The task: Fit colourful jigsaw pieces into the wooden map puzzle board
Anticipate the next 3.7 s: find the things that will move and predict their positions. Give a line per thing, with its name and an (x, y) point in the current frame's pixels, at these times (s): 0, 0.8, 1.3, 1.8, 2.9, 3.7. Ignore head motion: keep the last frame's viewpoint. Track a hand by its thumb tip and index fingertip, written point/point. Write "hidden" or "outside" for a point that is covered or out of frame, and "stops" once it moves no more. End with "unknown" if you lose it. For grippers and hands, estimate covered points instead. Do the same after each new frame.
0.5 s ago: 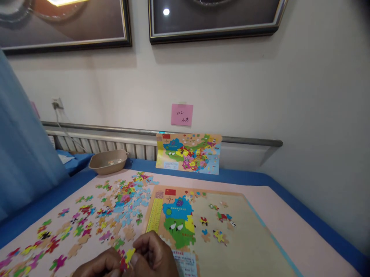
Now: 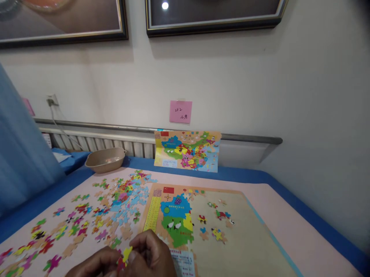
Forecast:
right hand: (127, 253)/(129, 249) (130, 247)/(126, 245) (130, 246)/(127, 244) (126, 247)/(126, 247) (126, 251)/(126, 246) (120, 269)/(128, 259)

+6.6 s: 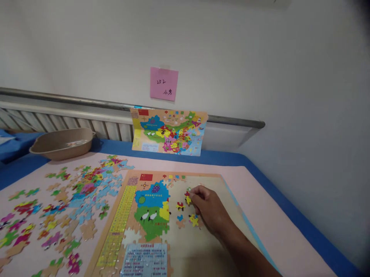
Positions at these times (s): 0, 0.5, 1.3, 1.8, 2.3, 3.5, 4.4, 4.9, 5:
yellow and magenta jigsaw piece: (188, 195) (198, 190) (195, 196) (196, 195) (193, 199) (148, 262) (146, 258) (148, 255) (148, 255)
red, yellow and black jigsaw piece: (180, 205) (180, 205) hidden hidden (173, 193) (142, 240) (144, 240) (144, 237) (144, 234)
right hand: (191, 194)/(190, 198) (201, 185)/(202, 188) (196, 190)/(197, 194) (198, 191)/(199, 193) (193, 195)/(193, 197) (145, 257)/(150, 248) (142, 257)/(148, 242) (142, 252)/(147, 240) (142, 251)/(148, 239)

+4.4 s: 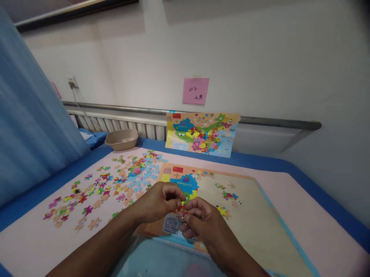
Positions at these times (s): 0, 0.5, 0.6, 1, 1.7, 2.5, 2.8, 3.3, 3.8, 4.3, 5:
yellow and magenta jigsaw piece: (184, 219) (185, 217) (185, 217) (186, 220) (189, 217) (191, 218) (192, 217) (192, 213) (189, 212) (190, 212) (189, 210)
right hand: (182, 215)/(185, 210) (182, 212)/(184, 209) (182, 211)/(184, 209) (184, 210)/(186, 209) (184, 206)/(188, 205) (187, 206)/(189, 205) (189, 205)/(191, 206) (191, 207)/(187, 203) (190, 211)/(187, 203) stops

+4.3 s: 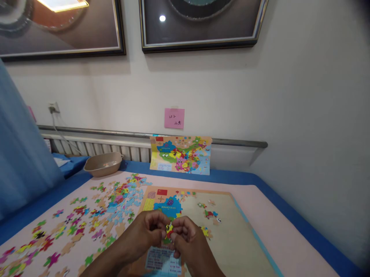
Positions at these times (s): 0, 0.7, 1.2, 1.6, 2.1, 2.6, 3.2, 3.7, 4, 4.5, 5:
red, yellow and black jigsaw piece: (169, 229) (168, 228) (168, 228) (169, 227) (169, 227) (165, 222) (166, 222) (167, 226) stops
left hand: (164, 236)/(169, 228) (165, 232)/(170, 227) (164, 231)/(171, 226) (166, 234)/(172, 223) (167, 238)/(174, 223) (167, 231)/(169, 217) (164, 232)/(169, 218) (165, 235)/(170, 222) stops

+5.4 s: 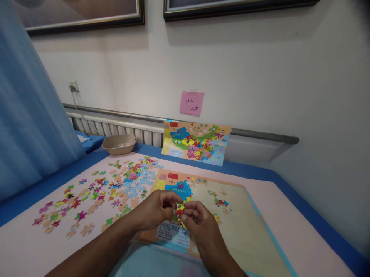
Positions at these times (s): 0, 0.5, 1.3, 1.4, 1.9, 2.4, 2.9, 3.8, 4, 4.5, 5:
yellow and magenta jigsaw piece: (182, 222) (207, 198) (237, 194) (236, 194) (234, 194) (232, 193) (231, 194) (229, 194) (230, 193) (231, 195) (232, 195)
red, yellow and black jigsaw piece: (179, 208) (175, 201) (209, 201) stops
left hand: (175, 215)/(183, 206) (174, 206)/(178, 197) (204, 199)/(212, 198) (203, 194)/(210, 193) (168, 207)/(171, 211) (204, 188)/(207, 195) (207, 188)/(210, 192) (212, 195)/(217, 200) (213, 199)/(218, 202) stops
right hand: (179, 212)/(183, 208) (207, 191)/(208, 189) (238, 190)/(238, 188) (236, 190)/(236, 188) (233, 192)/(232, 190) (234, 195)/(233, 190) (234, 195)/(231, 190) (232, 195)/(230, 190) (232, 197)/(230, 190) (233, 198)/(230, 190) (234, 195)/(232, 191)

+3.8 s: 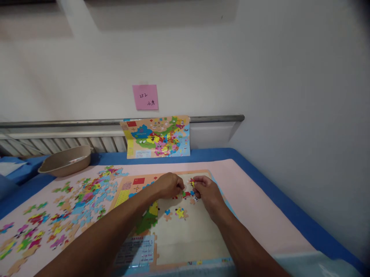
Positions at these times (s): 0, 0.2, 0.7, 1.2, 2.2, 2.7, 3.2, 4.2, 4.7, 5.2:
yellow and magenta jigsaw piece: (192, 183) (192, 183) (193, 184) (194, 184) (190, 187) (186, 190) (185, 191) (185, 193) (184, 192) (182, 191)
green, red and blue jigsaw section: (187, 194) (187, 194) (188, 194) (187, 193) (180, 187) (182, 190) (181, 190) (179, 191) (178, 190) (176, 189)
left hand: (177, 190)/(183, 192) (179, 193)/(185, 194) (182, 196)/(185, 194) (181, 194)/(183, 193) (175, 192)/(178, 190) (181, 195)/(180, 188) unknown
right hand: (194, 184)/(193, 179) (194, 187)/(193, 179) (194, 187)/(192, 180) (195, 183)/(194, 179) (189, 183)/(191, 182) (184, 186)/(186, 184) (182, 187)/(185, 184) (183, 186)/(183, 188) (182, 185)/(184, 187) (181, 187)/(183, 183)

